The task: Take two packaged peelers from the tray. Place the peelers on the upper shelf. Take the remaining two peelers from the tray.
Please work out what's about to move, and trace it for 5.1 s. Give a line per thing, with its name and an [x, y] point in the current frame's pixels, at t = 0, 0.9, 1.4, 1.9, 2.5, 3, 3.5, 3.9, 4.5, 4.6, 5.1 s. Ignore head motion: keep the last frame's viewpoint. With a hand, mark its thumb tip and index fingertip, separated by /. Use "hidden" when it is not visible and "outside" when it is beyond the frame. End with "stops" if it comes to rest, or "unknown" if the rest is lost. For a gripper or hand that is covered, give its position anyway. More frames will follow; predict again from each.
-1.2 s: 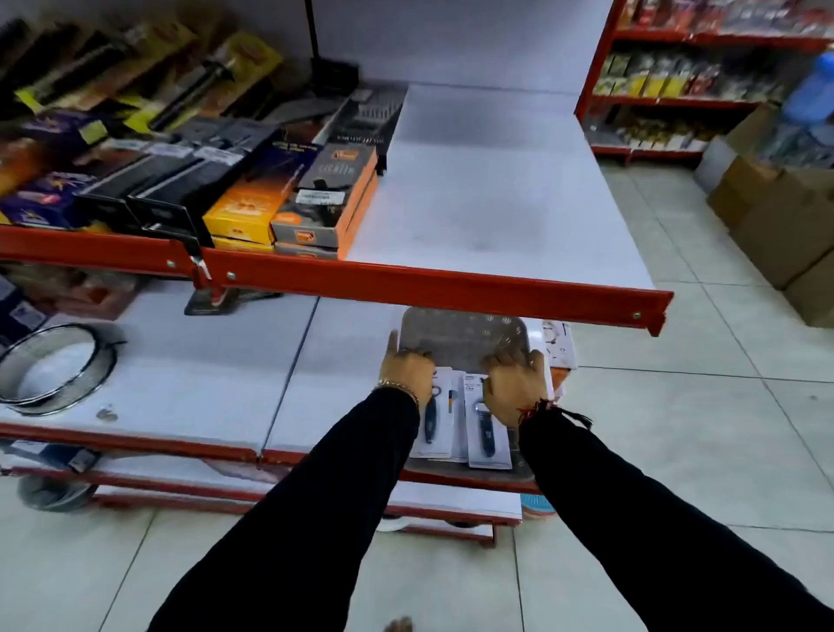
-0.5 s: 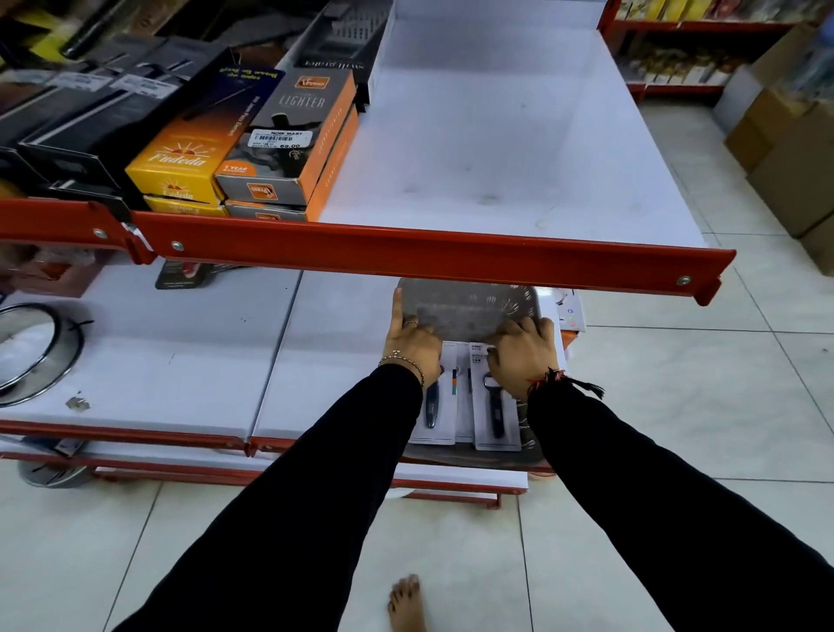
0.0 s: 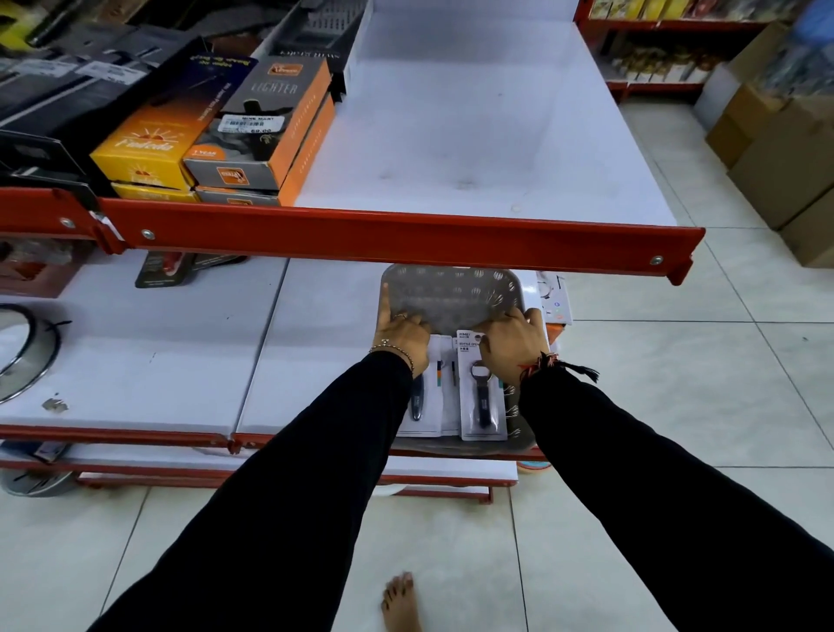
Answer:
packaged peeler with dark tapered handle: [421, 390] [393, 378] [349, 21] [374, 141] [406, 178] [383, 166] stops
packaged peeler with dark straight handle: [481, 387] [509, 379] [531, 19] [467, 152] [461, 179] stops
packaged peeler with white tapered handle: [451, 388] [451, 388] [451, 388] [451, 388] [451, 388] [451, 388] [438, 395] [436, 389] [435, 382] [433, 379] [476, 375]
packaged peeler with white straight handle: hidden [479, 395] [479, 395] [479, 395] [479, 395] [479, 395] [478, 391] [477, 392] [487, 385] [492, 382] [602, 338]
left hand: [425, 347]/[434, 317] [375, 296]/[401, 289] outside [357, 57]/[371, 37] [377, 117]/[384, 86] [413, 245]/[425, 242] [431, 345]/[432, 330] [435, 351]/[425, 333] [423, 333]/[427, 322] [420, 335]/[428, 321] [456, 235]/[473, 198]
right hand: [485, 341]/[481, 336] [532, 285]/[512, 285] outside [489, 49]/[465, 48] [487, 99]/[469, 81] [489, 316]/[485, 313] [490, 354]/[492, 352] [476, 355]/[471, 333] [508, 342]/[481, 320] [523, 347]/[498, 317] [686, 232]/[668, 209]

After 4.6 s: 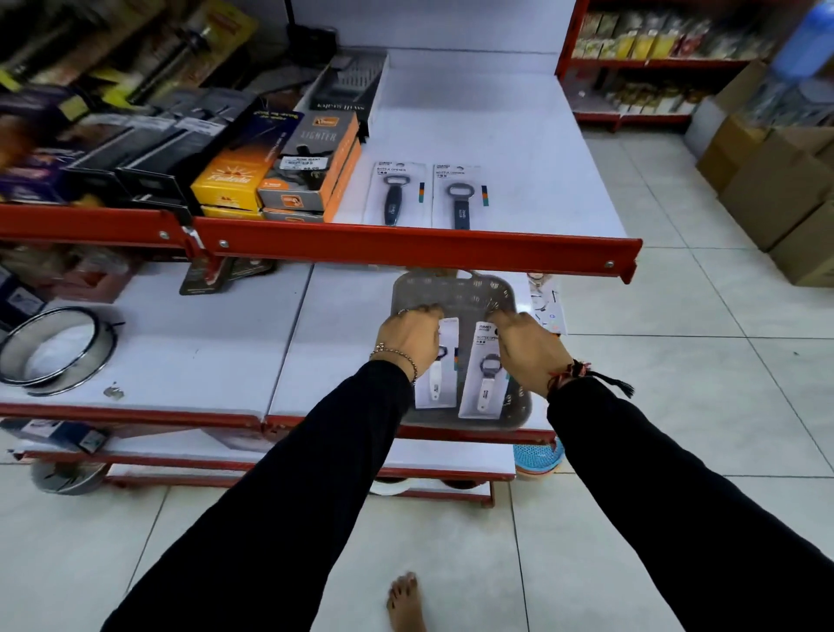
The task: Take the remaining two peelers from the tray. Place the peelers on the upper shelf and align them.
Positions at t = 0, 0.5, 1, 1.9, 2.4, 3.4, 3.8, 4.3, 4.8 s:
packaged peeler with white tapered handle: [438, 366] [467, 333] [528, 131] [525, 206] [523, 208] [523, 208] [537, 203] [530, 203] [530, 201]
packaged peeler with white straight handle: [487, 371] [559, 315] [596, 140] [585, 209] [592, 210] [588, 205] [587, 203] [572, 204] [576, 204]
left hand: [427, 329]/[433, 319] [453, 240]/[465, 216] [510, 45]/[521, 24] [514, 151]/[510, 164] [439, 151]/[444, 151] [405, 181]/[411, 160] [535, 198]/[529, 170] [532, 215]/[523, 190] [527, 216]/[522, 193]
right hand: [512, 338]/[492, 315] [607, 238]/[598, 223] [624, 58]/[607, 55] [582, 150]/[566, 141] [523, 138]/[511, 121] [461, 186]/[454, 153] [591, 191]/[575, 165] [578, 214]/[565, 186] [580, 214]/[566, 183]

